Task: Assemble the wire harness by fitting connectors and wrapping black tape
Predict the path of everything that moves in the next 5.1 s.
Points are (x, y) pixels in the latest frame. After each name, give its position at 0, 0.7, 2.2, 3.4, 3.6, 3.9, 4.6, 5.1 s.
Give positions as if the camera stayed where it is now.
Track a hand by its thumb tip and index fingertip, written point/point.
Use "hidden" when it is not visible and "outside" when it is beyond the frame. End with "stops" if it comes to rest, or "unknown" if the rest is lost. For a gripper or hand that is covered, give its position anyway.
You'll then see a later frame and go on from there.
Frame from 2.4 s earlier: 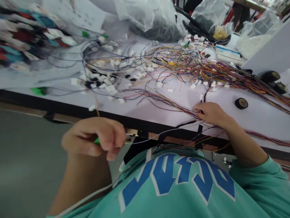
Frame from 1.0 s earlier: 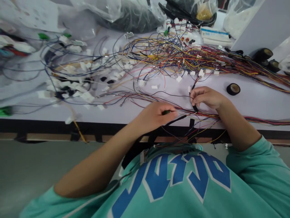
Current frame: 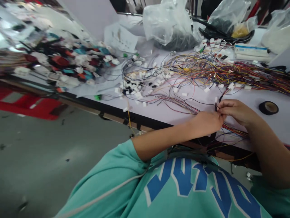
left hand: (217, 119)/(217, 118) (203, 114)/(203, 116) (191, 126)/(196, 128) (200, 114)/(202, 117) (202, 112)/(204, 115) (206, 114)/(208, 113) (199, 111)/(200, 112) (199, 115)/(200, 116)
right hand: (218, 112)/(218, 111) (216, 112)/(217, 111) (217, 103)/(220, 106) (220, 102)/(223, 100) (221, 102)/(224, 102) (219, 102)/(222, 102) (216, 100)/(220, 101) (214, 100)/(218, 101)

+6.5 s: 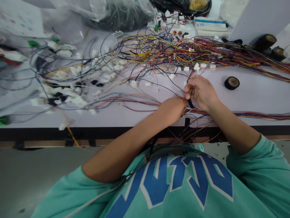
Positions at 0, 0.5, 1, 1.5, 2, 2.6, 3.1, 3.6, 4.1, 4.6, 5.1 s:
partly taped multicolored wire harness: (193, 109) (192, 110) (196, 107) (200, 103) (197, 105) (195, 107) (195, 105) (188, 106) (191, 109) (188, 109) (163, 118)
left hand: (184, 107)/(182, 110) (183, 110)/(183, 110) (184, 107)/(184, 106) (188, 106)/(190, 98) (187, 103)/(193, 95) (183, 103)/(184, 100) (161, 100)/(167, 100) (146, 88)/(150, 89) (147, 93)/(152, 93) (135, 98)/(151, 93) (86, 82)/(92, 91)
right hand: (185, 79)/(190, 82) (184, 80)/(189, 82) (195, 72)/(200, 74) (208, 62)/(212, 70) (189, 72)/(195, 75) (182, 93)/(182, 84) (191, 87)/(189, 86) (175, 94)/(174, 95) (159, 85)/(169, 93) (171, 95)/(184, 100) (74, 92)/(116, 99)

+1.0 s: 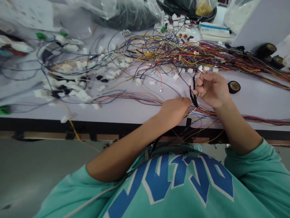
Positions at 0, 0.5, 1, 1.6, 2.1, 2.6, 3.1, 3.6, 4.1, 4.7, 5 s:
green connector: hidden hidden hidden hidden hidden hidden hidden hidden (96, 96) (93, 117) (83, 115)
partly taped multicolored wire harness: (197, 108) (202, 105) (198, 106) (196, 107) (196, 106) (189, 107) (193, 109) (191, 109) (167, 116) (161, 121) (154, 124)
left hand: (186, 107)/(186, 107) (190, 106)/(192, 99) (189, 104)/(195, 96) (185, 103)/(186, 101) (164, 99)/(170, 100) (150, 87)/(154, 88) (150, 91)/(155, 92) (139, 96)/(154, 92) (94, 77)/(100, 86) (103, 117)/(112, 109) (76, 102)/(94, 110)
right hand: (199, 74)/(203, 76) (211, 66)/(215, 74) (193, 74)/(199, 78) (186, 93)/(186, 85) (193, 88)/(191, 88) (178, 94)/(177, 95) (164, 85)/(173, 93) (176, 95)/(187, 100) (87, 86)/(124, 95) (95, 110)/(108, 111) (98, 115)/(107, 119)

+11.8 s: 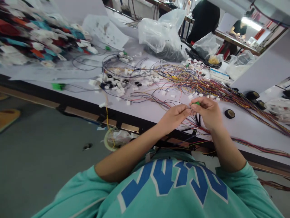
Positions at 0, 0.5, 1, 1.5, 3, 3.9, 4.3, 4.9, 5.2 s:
green connector: (197, 104) (199, 103) (198, 94) (205, 98) (208, 98) (207, 105) (212, 103) (210, 106) (215, 102)
black tape roll: (230, 114) (230, 114) (228, 111) (199, 115) (192, 103) (187, 98) (196, 106) (191, 100) (189, 107)
left hand: (193, 110)/(191, 115) (192, 110)/(188, 113) (193, 105)/(189, 106) (197, 106)/(193, 107) (196, 109)/(193, 106) (198, 101)/(192, 106) (198, 111)/(191, 108) (201, 100)/(194, 106) (200, 118)/(191, 104)
right hand: (189, 105)/(190, 104) (202, 104)/(202, 99) (228, 117)/(224, 113) (199, 118)/(195, 118) (202, 104)/(198, 103) (197, 105)/(197, 105) (202, 103)/(202, 105) (197, 106)/(199, 109) (201, 102)/(204, 105)

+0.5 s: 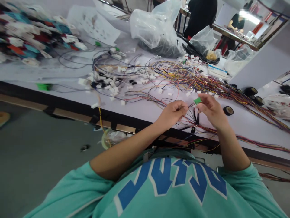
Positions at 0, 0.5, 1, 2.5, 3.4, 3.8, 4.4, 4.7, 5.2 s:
green connector: (198, 101) (196, 91) (203, 96) (207, 95) (206, 103) (211, 100) (208, 104) (213, 99) (210, 101)
black tape roll: (228, 111) (226, 108) (197, 113) (190, 101) (184, 96) (194, 103) (189, 98) (187, 105) (189, 99)
left hand: (190, 108)/(186, 111) (191, 103)/(187, 104) (195, 104)/(191, 105) (194, 107)/(191, 104) (196, 99)/(190, 104) (196, 109)/(189, 106) (199, 98)/(192, 103) (199, 116)/(189, 102) (192, 105)/(190, 108)
right hand: (200, 102)/(200, 96) (226, 113)/(223, 110) (198, 116)/(194, 116) (201, 101)/(196, 100) (195, 103)/(195, 103) (200, 100)/(200, 102) (196, 104)/(198, 107) (200, 100)/(203, 103) (192, 104)/(193, 105)

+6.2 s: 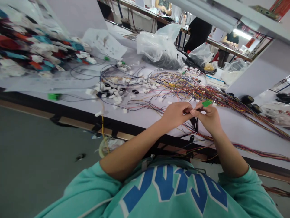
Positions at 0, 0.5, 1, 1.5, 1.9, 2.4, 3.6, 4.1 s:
green connector: (207, 104) (168, 87) (163, 87) (157, 89) (166, 91) (160, 88) (153, 98) (151, 95)
black tape roll: (192, 119) (186, 112) (174, 123) (184, 117) (168, 120) (173, 122) (186, 131) (185, 127)
left hand: (195, 114)/(189, 115) (182, 106)/(178, 112) (178, 106)/(175, 111) (176, 105)/(174, 107) (176, 108)/(176, 112) (177, 109)/(177, 111) (181, 113)/(182, 118) (180, 110)/(179, 113)
right hand: (190, 109)/(195, 112) (186, 113)/(181, 111) (182, 112)/(177, 106) (185, 127)/(178, 123) (174, 113)/(173, 115) (179, 120)/(177, 122) (182, 116)/(179, 117) (186, 137)/(180, 137)

